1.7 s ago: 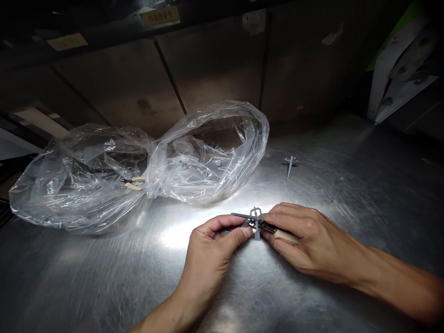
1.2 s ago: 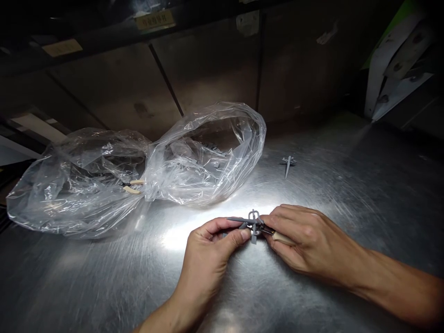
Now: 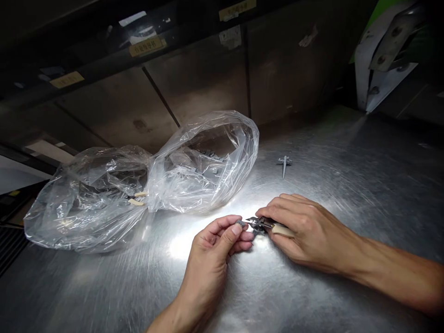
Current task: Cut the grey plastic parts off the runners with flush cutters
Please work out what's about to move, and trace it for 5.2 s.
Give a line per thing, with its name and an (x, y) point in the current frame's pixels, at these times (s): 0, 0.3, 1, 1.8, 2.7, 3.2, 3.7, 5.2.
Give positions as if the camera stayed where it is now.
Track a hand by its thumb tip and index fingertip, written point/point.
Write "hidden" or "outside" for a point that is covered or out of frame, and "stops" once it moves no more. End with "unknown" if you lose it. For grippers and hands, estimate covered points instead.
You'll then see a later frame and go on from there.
flush cutters with cream handles: (269, 226) (269, 225) (261, 219) (273, 217) (295, 175) (124, 199) (146, 152) (287, 214)
grey plastic runner: (255, 227) (246, 221) (248, 231) (243, 237) (242, 251) hidden hidden (259, 229)
small grey plastic part: (243, 225) (246, 226) (225, 242) hidden hidden hidden hidden hidden
left hand: (241, 225)/(241, 221) (244, 225)/(246, 221) (224, 218)/(233, 224) (242, 226)/(244, 225) (261, 246)/(262, 244) unknown
right hand: (274, 226)/(256, 221) (273, 226)/(256, 220) (261, 223)/(250, 219) (256, 230)/(250, 225) (283, 188)/(280, 182) (123, 208)/(129, 210) (135, 165)/(147, 165) (271, 223)/(268, 224)

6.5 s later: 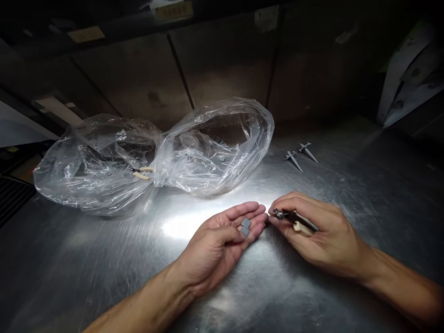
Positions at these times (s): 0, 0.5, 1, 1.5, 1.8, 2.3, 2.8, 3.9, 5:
flush cutters with cream handles: (293, 218) (276, 234) (280, 226) (282, 224) (282, 222) (273, 221) (272, 223) (275, 216) (273, 219)
small grey plastic part: (246, 225) (252, 224) (252, 230) (245, 222) (241, 215) (246, 216) (250, 219) (247, 210) (247, 213)
left hand: (250, 240)/(258, 206) (263, 236)/(264, 208) (255, 225)/(262, 210) (257, 223)/(256, 210) (250, 217)/(249, 203) (259, 219)/(249, 212) (263, 224)/(252, 216) (248, 209)/(256, 208) (251, 217)/(250, 213)
right hand: (279, 222)/(271, 219) (264, 236)/(259, 229) (268, 229)/(264, 224) (276, 226)/(267, 222) (278, 222)/(266, 217) (277, 223)/(268, 217) (275, 224)/(267, 218) (277, 218)/(267, 214) (276, 221)/(267, 215)

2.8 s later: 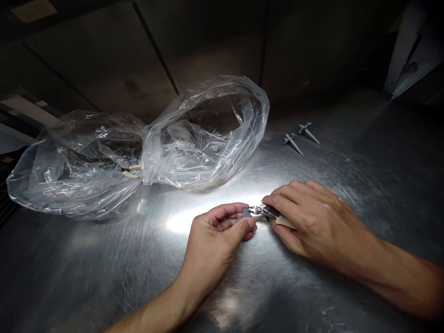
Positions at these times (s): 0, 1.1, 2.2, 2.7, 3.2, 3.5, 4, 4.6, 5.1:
small grey plastic part: (247, 212) (243, 203) (243, 206) stops
left hand: (261, 217)/(249, 208) (243, 202)/(253, 200) (248, 210)/(246, 205) (251, 212)/(247, 207) stops
right hand: (275, 215)/(266, 209) (277, 209)/(266, 205) (276, 212)/(266, 205) (275, 213)/(270, 209) (275, 214)/(272, 213) (275, 213)/(271, 211) (275, 213)/(273, 214) (275, 214)/(273, 215) (270, 216)/(264, 209)

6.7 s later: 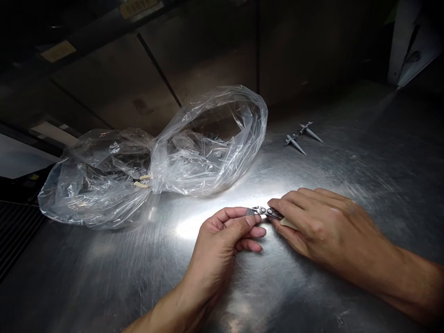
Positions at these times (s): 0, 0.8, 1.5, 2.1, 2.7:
flush cutters with cream handles: (275, 214) (275, 215) (276, 215) (282, 199) (289, 187)
small grey plastic part: (250, 212) (250, 212) (250, 212) (247, 211) (240, 202)
left hand: (258, 218)/(250, 213) (257, 218)/(250, 213) (257, 218)/(251, 214) (250, 213)/(249, 203) (240, 199)/(247, 198)
right hand: (278, 216)/(277, 216) (279, 216)/(275, 214) (277, 219)/(276, 217) (282, 199)/(281, 196) (282, 189)/(278, 181)

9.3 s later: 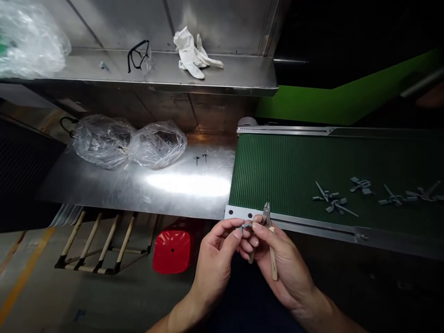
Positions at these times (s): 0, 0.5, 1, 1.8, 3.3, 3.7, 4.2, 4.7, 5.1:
flush cutters with cream handles: (268, 225) (250, 207) (252, 209) (250, 236) (158, 199) (132, 178) (144, 177) (161, 177) (159, 172)
small grey plastic part: (243, 227) (222, 211) (208, 202) (197, 195) stops
small grey plastic part: (250, 224) (232, 207) (235, 207) (226, 238) (131, 194) (111, 170) (126, 174) (145, 175) (146, 171)
left hand: (242, 231)/(245, 224) (217, 205)/(218, 202) unknown
right hand: (254, 225)/(252, 225) (239, 207)/(239, 205) (242, 206)/(242, 204) (237, 234)/(235, 230) (165, 199)/(152, 189) (137, 179)/(131, 171) (150, 177)/(143, 171) (166, 176)/(161, 172) (162, 169)/(162, 166)

